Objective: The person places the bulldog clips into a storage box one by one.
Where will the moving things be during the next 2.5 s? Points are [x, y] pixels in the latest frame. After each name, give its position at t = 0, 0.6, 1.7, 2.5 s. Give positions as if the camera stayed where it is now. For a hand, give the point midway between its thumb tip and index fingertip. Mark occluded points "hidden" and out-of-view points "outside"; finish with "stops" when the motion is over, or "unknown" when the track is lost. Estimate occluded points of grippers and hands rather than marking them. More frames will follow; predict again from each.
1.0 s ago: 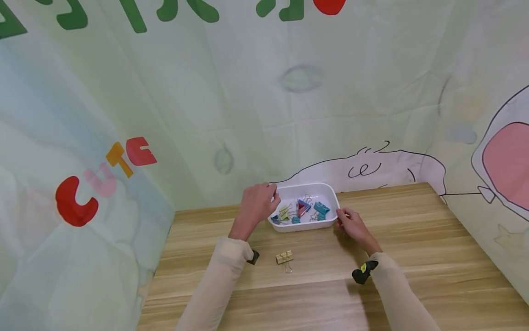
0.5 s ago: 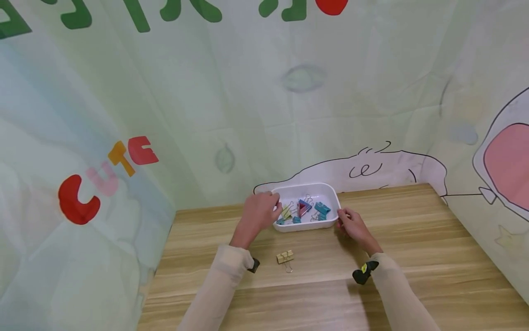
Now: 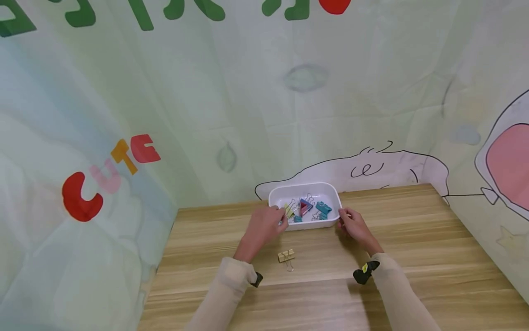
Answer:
yellow bulldog clip: [286, 257] [286, 257] [294, 256] [300, 230]
left hand: [272, 219] [279, 249] [280, 254] [283, 226]

